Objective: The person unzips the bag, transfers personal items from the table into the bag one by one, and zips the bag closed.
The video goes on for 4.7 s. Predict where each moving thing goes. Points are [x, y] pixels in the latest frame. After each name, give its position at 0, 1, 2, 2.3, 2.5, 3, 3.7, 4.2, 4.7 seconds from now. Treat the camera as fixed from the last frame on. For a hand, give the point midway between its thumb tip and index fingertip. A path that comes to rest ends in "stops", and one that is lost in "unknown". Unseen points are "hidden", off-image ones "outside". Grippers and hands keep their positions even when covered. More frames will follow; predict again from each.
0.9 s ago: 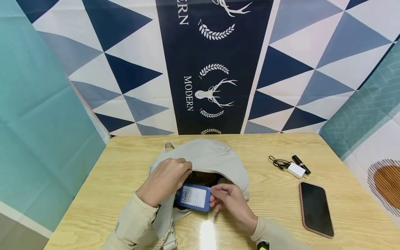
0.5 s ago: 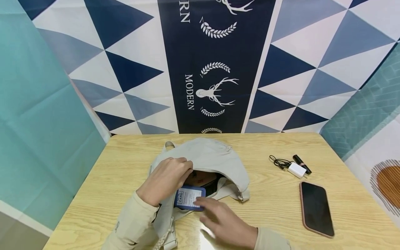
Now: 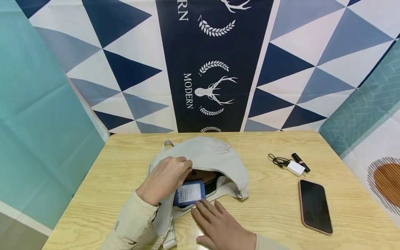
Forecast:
light gray zippered bag: [201, 161] [200, 158] [199, 154] [199, 153] [200, 154] [201, 154] stops
blue ID card holder: [189, 194] [185, 182] [184, 178] stops
left hand: [197, 172] [193, 167] [185, 152] [184, 152] [184, 152] [185, 151] [185, 150] [186, 152] [187, 153]
right hand: [200, 223] [195, 203] [193, 205] [195, 208] [205, 202] [252, 163] [292, 147] [297, 157] [304, 160]

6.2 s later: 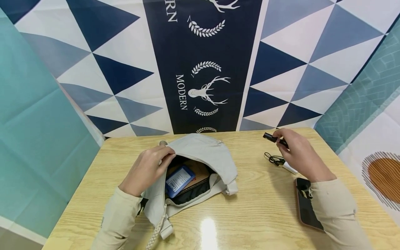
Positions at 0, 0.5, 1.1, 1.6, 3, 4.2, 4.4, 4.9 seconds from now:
light gray zippered bag: [197, 156] [195, 155] [194, 155] [192, 155] [195, 156] [187, 171] stops
black lipstick tube: [276, 140] [244, 156] [196, 182] [182, 182] [172, 182] hidden hidden hidden
left hand: [182, 157] [181, 156] [180, 156] [179, 156] [184, 160] [161, 205] [161, 219] [163, 233]
right hand: [282, 141] [251, 160] [207, 188] [188, 188] [186, 201] [168, 240] [167, 240] [161, 232]

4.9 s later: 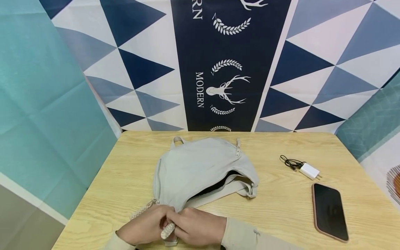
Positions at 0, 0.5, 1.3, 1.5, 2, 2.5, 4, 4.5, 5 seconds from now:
left hand: [178, 228] [183, 227] [178, 225] [176, 224] [176, 223] [175, 223] [209, 206] [231, 188] [227, 186]
right hand: [177, 226] [182, 231] [193, 219] [195, 215] [201, 207] [221, 193] [248, 190] [256, 191] [272, 191]

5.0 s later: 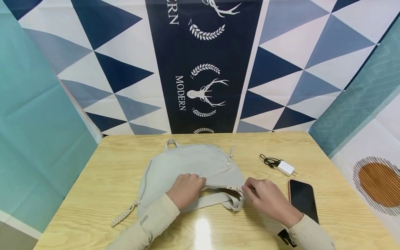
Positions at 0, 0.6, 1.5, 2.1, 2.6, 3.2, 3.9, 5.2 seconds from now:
left hand: [208, 186] [210, 185] [225, 183] [240, 166] [243, 170] [240, 176] [230, 178] [218, 180]
right hand: [250, 189] [258, 211] [252, 183] [247, 171] [247, 176] stops

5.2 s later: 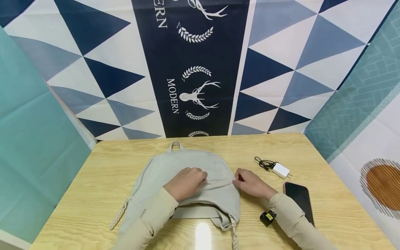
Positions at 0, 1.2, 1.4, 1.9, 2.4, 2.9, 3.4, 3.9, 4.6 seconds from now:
left hand: [211, 183] [172, 199] [166, 202] [139, 210] [139, 213] [175, 181] [187, 190] [186, 189] [183, 177]
right hand: [242, 181] [241, 181] [241, 181] [241, 180] [241, 180] [240, 181] [240, 180] [239, 179] [197, 205]

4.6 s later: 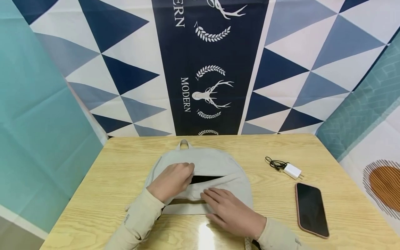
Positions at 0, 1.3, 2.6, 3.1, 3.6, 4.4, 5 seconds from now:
smartphone in pink case: [312, 210] [312, 210] [312, 210] [312, 210] [309, 205] [301, 204] [287, 198]
left hand: [197, 175] [187, 151] stops
right hand: [210, 204] [195, 197] [239, 207] [281, 198] [308, 207] [306, 211] [296, 205]

